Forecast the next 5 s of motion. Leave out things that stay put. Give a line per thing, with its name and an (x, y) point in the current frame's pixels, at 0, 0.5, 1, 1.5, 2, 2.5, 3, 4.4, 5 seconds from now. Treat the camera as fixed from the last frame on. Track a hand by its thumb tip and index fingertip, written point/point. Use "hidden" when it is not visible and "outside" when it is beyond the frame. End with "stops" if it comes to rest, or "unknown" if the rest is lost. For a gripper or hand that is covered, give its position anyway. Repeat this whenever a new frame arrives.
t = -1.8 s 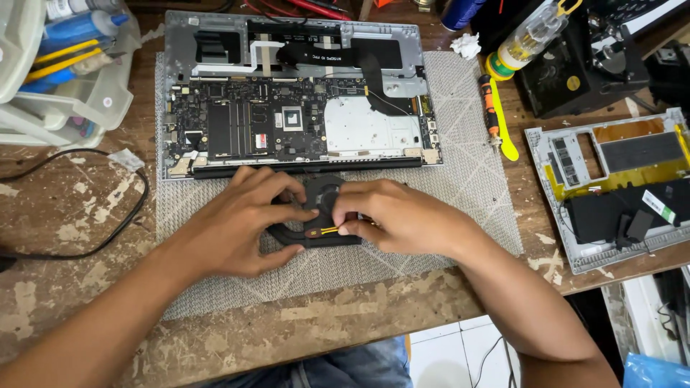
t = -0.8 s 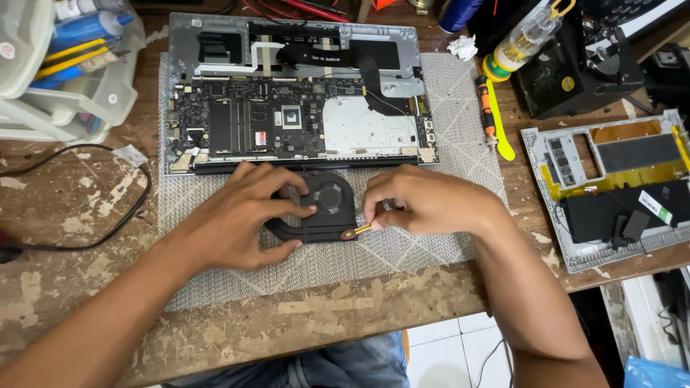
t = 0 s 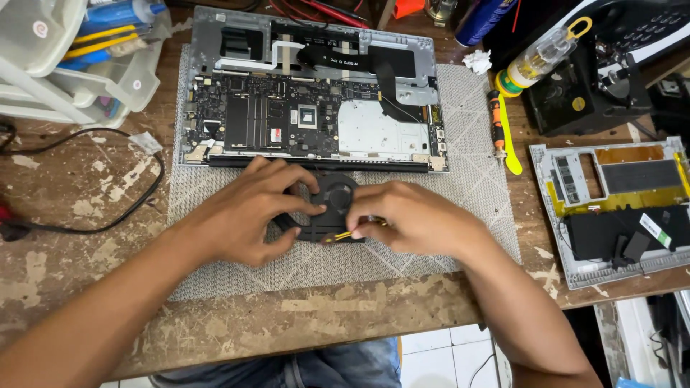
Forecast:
black laptop cooling fan with heat pipe: (327, 213) (329, 213) (328, 213) (328, 213) (328, 214) (329, 214) (343, 212) stops
small yellow-handled brush: (344, 235) (347, 235) (354, 234) (338, 238) (330, 242) (375, 237) (408, 235) (380, 236) (364, 237)
left hand: (297, 238)/(323, 210) (304, 246)/(322, 211) (310, 249)/(322, 213) (308, 243)/(321, 215) (303, 244)/(320, 216) (305, 242)/(322, 214) (356, 256)/(356, 228) (360, 232)/(362, 228) (356, 219)/(353, 219)
right hand: (362, 237)/(356, 238) (363, 238)/(355, 240) (369, 236)/(362, 238) (355, 242)/(349, 244) (350, 241)/(348, 247) (388, 239)/(379, 242) (421, 233)/(414, 232) (386, 241)/(385, 240) (372, 238)/(368, 236)

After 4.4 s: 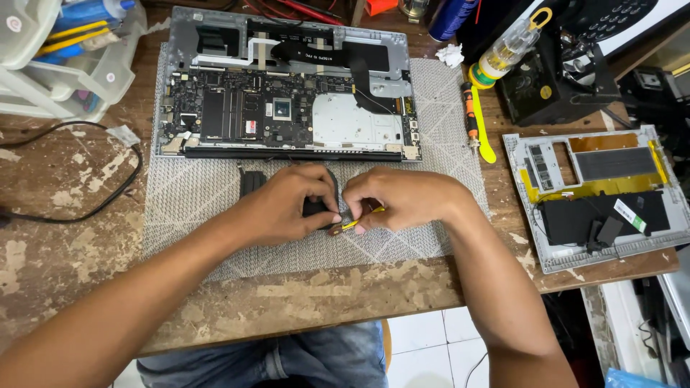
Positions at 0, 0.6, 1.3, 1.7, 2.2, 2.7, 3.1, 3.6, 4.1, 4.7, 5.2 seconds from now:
black laptop cooling fan with heat pipe: (318, 206) (313, 205) (297, 209) (300, 208) (302, 209) (305, 209) (300, 210) (303, 209) (309, 200) stops
small yellow-handled brush: (351, 224) (335, 225) (309, 220) (330, 217) (312, 219) (341, 218) (310, 215) (341, 215) (359, 187) (349, 206) (359, 192)
left hand: (332, 220)/(334, 217) (327, 208)/(324, 207) (303, 176)/(301, 195) (304, 180)/(298, 199) (306, 182)/(302, 201) (305, 182)/(302, 200) (305, 183)/(302, 202) (305, 183)/(303, 201) (303, 209)/(302, 192) (312, 239)/(310, 187) (309, 244)/(311, 188)
right hand: (357, 229)/(356, 228) (343, 225)/(339, 224) (327, 219)/(317, 221) (343, 215)/(341, 219) (331, 216)/(324, 220) (352, 215)/(350, 218) (329, 216)/(320, 218) (352, 215)/(352, 217) (379, 196)/(371, 199) (365, 206)/(366, 212) (375, 198)/(372, 202)

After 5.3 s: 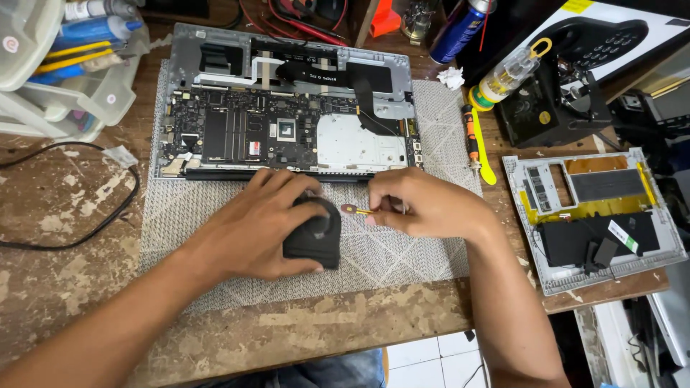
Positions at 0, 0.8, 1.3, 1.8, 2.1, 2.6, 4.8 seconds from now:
small yellow-handled brush: (364, 211) (347, 231) (342, 214) (309, 205) (302, 207) (306, 219) (339, 217)
left hand: (317, 274)/(317, 218) (313, 283)/(326, 211) (296, 280)/(316, 197) (288, 277)/(296, 177) (286, 279)/(294, 177) (284, 285)/(300, 187) unknown
right hand: (381, 220)/(378, 224) (362, 235)/(361, 240) (355, 221)/(360, 227) (319, 213)/(325, 217) (315, 210)/(319, 218) (320, 226)/(323, 230) (350, 222)/(348, 222)

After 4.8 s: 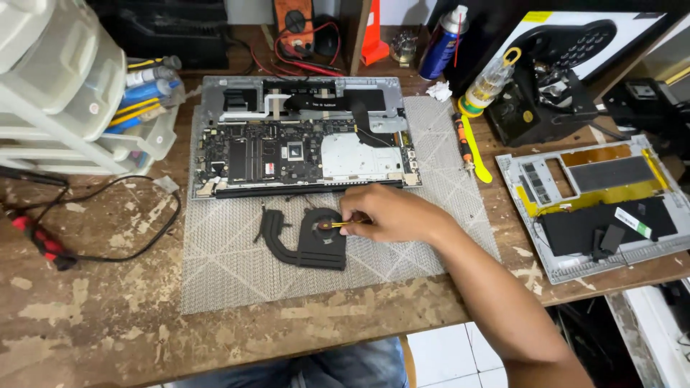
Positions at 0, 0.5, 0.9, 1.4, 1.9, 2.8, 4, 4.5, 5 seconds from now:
small yellow-handled brush: (340, 224) (340, 222) (337, 223) (341, 229) (332, 220) (337, 241) (338, 238) (340, 225) (337, 227)
right hand: (349, 228)/(348, 228) (349, 227)/(345, 224) (347, 231)/(345, 227) (349, 235)/(348, 233) (342, 223)/(344, 227) (346, 249)/(349, 246) (350, 244)/(353, 243) (353, 232)/(356, 234) (348, 233)/(353, 234)

